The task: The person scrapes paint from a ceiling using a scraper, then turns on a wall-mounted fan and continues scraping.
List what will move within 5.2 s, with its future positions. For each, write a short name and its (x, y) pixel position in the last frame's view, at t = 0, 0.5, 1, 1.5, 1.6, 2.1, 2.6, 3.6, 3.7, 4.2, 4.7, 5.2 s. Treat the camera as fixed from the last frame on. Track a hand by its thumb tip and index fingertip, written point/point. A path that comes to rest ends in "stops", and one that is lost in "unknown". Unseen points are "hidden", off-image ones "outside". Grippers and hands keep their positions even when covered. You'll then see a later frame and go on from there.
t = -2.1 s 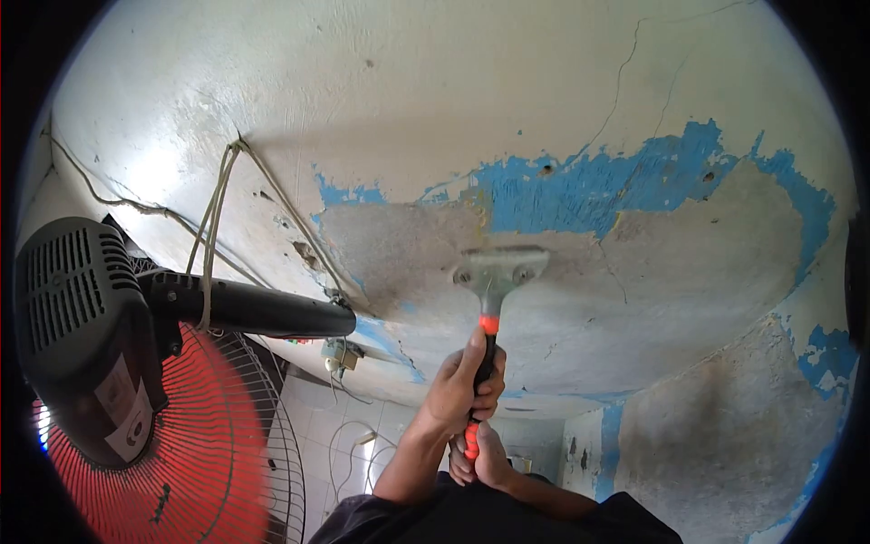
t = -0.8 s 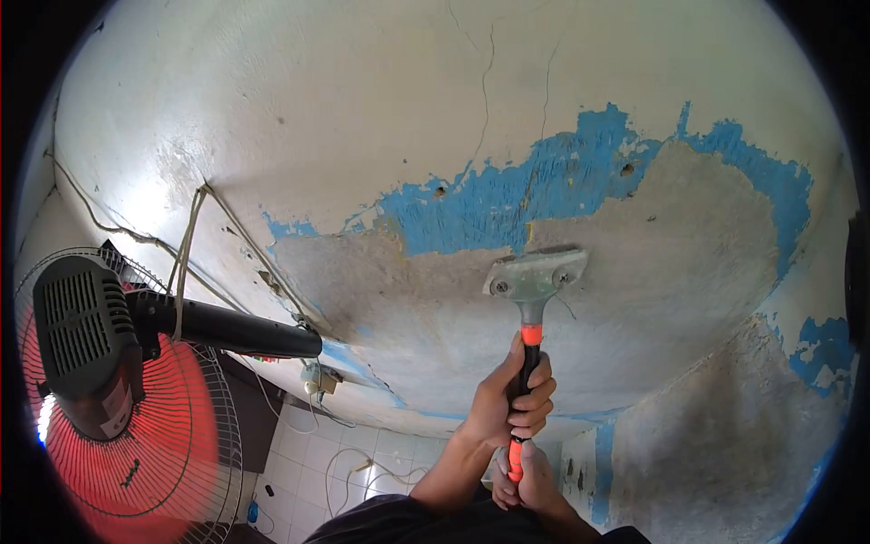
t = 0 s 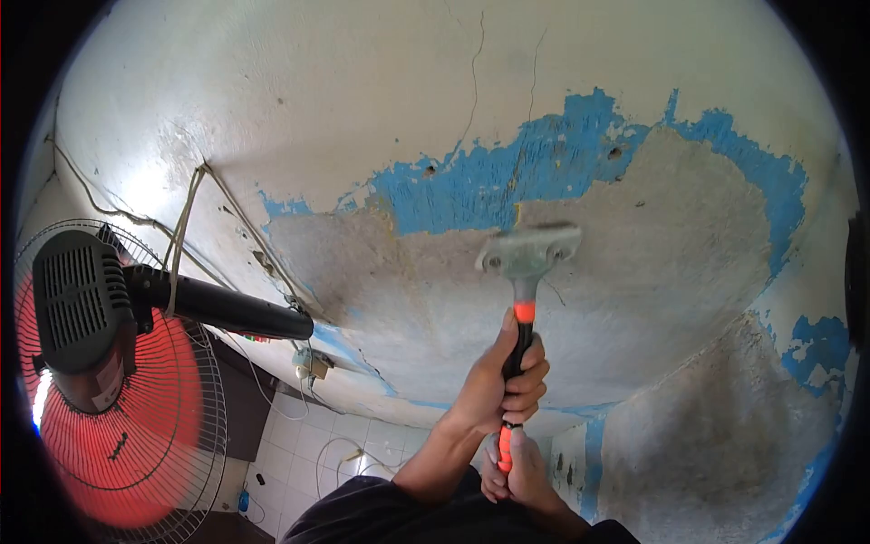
metal scraper with orange and black handle: (525, 314) (522, 315) (495, 334) (467, 322) (468, 323) (477, 314) (478, 311) (484, 305) (483, 310) (489, 299) (495, 303) (499, 300)
left hand: (501, 317)/(523, 369) (496, 316)/(518, 368) (479, 335)/(514, 367) (451, 332)/(491, 354) (450, 335)/(485, 362) (461, 321)/(485, 363) (459, 318)/(487, 359) (465, 309)/(496, 351) (467, 314)/(496, 356) (469, 307)/(504, 348) (475, 314)/(509, 356) (480, 307)/(518, 348)
right hand: (519, 430)/(493, 461) (513, 427)/(488, 459) (498, 433)/(486, 459) (472, 445)/(455, 456) (473, 443)/(452, 454) (487, 424)/(470, 443) (486, 418)/(475, 439) (495, 416)/(484, 437) (496, 419)/(483, 439) (505, 412)/(494, 436) (510, 421)/(501, 444) (519, 414)/(506, 442)

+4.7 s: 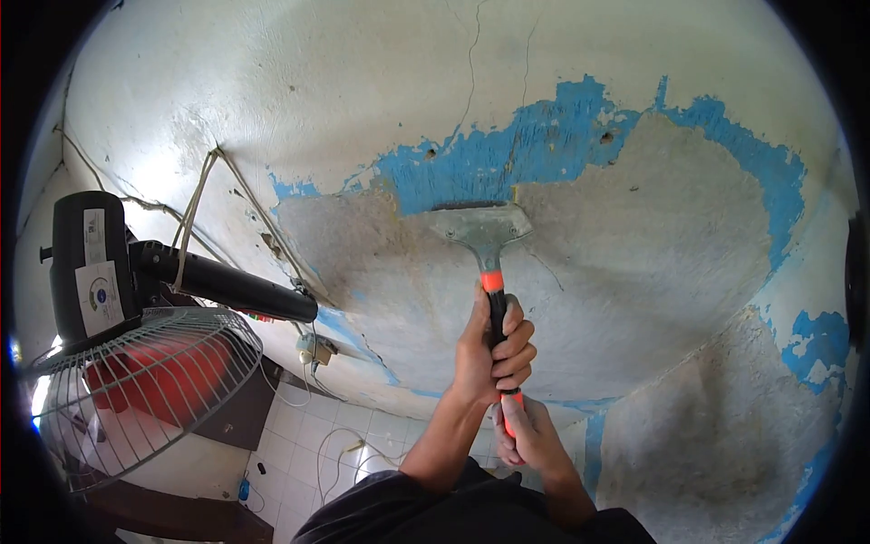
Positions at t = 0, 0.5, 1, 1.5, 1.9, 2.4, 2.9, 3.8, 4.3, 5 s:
metal scraper with orange and black handle: (492, 283) (496, 280) (497, 279) (495, 277) (496, 279) (493, 282) (491, 276) (453, 313) (444, 300) (423, 302)
left hand: (473, 292)/(504, 334) (477, 285)/(513, 326) (480, 286)/(516, 326) (477, 285)/(518, 324) (477, 288)/(520, 325) (475, 289)/(515, 326) (469, 284)/(512, 323) (438, 315)/(468, 350) (424, 299)/(443, 342) (401, 298)/(415, 342)
right hand: (506, 401)/(496, 425) (514, 395)/(501, 423) (517, 396)/(508, 421) (519, 391)/(512, 419) (523, 394)/(513, 425) (520, 395)/(512, 424) (519, 389)/(510, 421) (481, 408)/(475, 431) (467, 400)/(452, 436) (430, 398)/(414, 432)

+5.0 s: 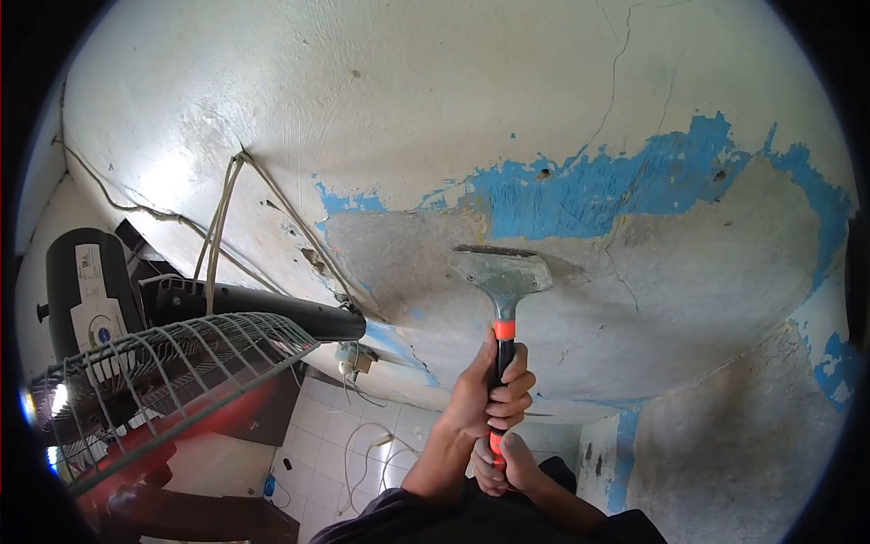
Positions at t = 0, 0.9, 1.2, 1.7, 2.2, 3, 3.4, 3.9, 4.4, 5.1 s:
metal scraper with orange and black handle: (504, 330) (511, 328) (512, 327) (511, 325) (507, 322) (495, 319) (459, 312) (446, 301) (441, 305) (434, 298)
left hand: (483, 328)/(503, 379) (488, 320)/(505, 374) (488, 320)/(507, 374) (486, 316)/(505, 372) (482, 313)/(500, 370) (469, 307)/(482, 367) (437, 302)/(460, 358) (423, 303)/(452, 354) (419, 300)/(444, 353) (412, 296)/(434, 353)
right hand: (512, 430)/(490, 462) (494, 424)/(472, 452) (496, 423)/(475, 450) (492, 419)/(475, 448) (481, 418)/(468, 447) (464, 411)/(445, 438) (452, 408)/(448, 437) (476, 418)/(456, 447) (463, 418)/(450, 444) (446, 415)/(433, 439)

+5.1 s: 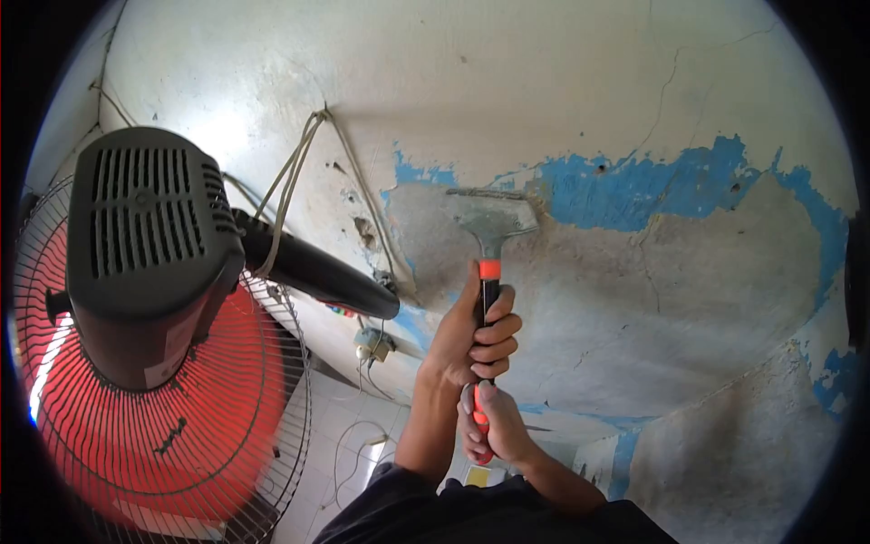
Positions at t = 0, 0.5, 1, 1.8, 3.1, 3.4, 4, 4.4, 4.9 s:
metal scraper with orange and black handle: (489, 271) (508, 300) (520, 289) (524, 278) (524, 273) (527, 273) (532, 273) (539, 270) (530, 324)
left hand: (469, 268)/(486, 320) (495, 305)/(515, 338) (503, 291)/(532, 328) (504, 280)/(534, 321) (502, 278)/(536, 319) (506, 278)/(540, 321) (511, 272)/(544, 314) (517, 273)/(550, 317) (514, 319)/(539, 358)
right hand: (487, 386)/(467, 413) (522, 396)/(499, 423) (533, 388)/(509, 422) (537, 378)/(514, 418) (541, 381)/(516, 424) (544, 379)/(519, 423) (544, 380)/(526, 422) (535, 387)/(553, 422) (539, 427)/(520, 441)

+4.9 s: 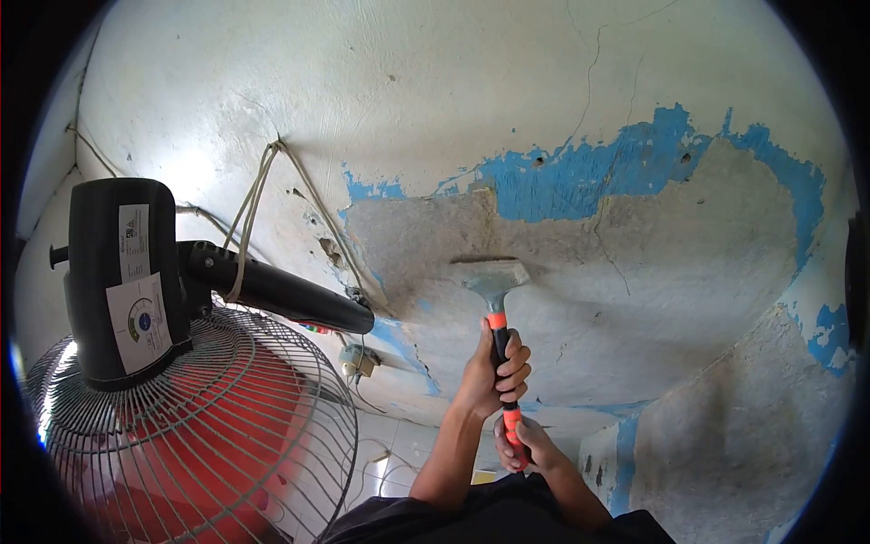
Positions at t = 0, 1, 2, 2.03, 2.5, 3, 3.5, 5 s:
metal scraper with orange and black handle: (496, 322) (495, 289) (497, 279) (497, 280) (493, 283) (497, 292) (502, 271) (516, 321)
left hand: (479, 319)/(508, 354) (481, 293)/(509, 331) (479, 283)/(511, 324) (478, 286)/(510, 326) (475, 290)/(507, 329) (481, 290)/(514, 330) (483, 275)/(521, 316) (504, 319)/(529, 359)
right hand: (519, 422)/(503, 438) (515, 404)/(500, 432) (514, 399)/(501, 433) (512, 401)/(500, 434) (510, 404)/(498, 436) (517, 404)/(506, 436) (536, 395)/(519, 431) (503, 433)/(513, 447)

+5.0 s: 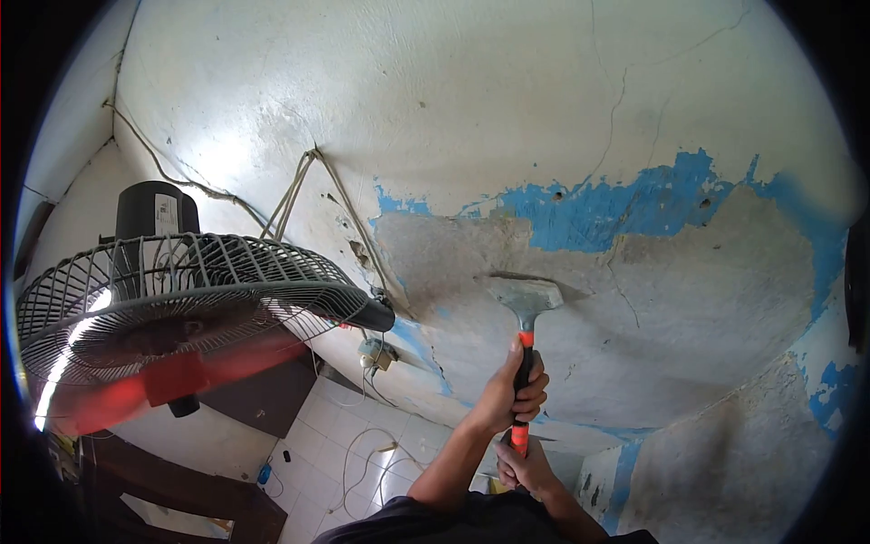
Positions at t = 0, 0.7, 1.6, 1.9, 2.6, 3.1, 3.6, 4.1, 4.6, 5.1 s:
metal scraper with orange and black handle: (525, 340) (517, 313) (531, 328) (533, 331) (542, 325) (539, 326) (535, 319) (538, 322) (538, 319) (542, 326)
left hand: (513, 338)/(531, 378) (504, 331)/(527, 359) (520, 336)/(537, 371) (523, 339)/(540, 375) (532, 329)/(542, 370) (527, 333)/(533, 374) (522, 325)/(530, 369) (524, 333)/(533, 375) (524, 329)/(539, 371) (531, 335)/(552, 372)
right hand: (499, 443)/(506, 457) (528, 409)/(504, 428) (526, 423)/(504, 450) (528, 427)/(506, 453) (523, 419)/(502, 450) (514, 415)/(487, 445) (512, 419)/(486, 446) (519, 417)/(493, 450) (527, 414)/(506, 451) (547, 419)/(529, 458)

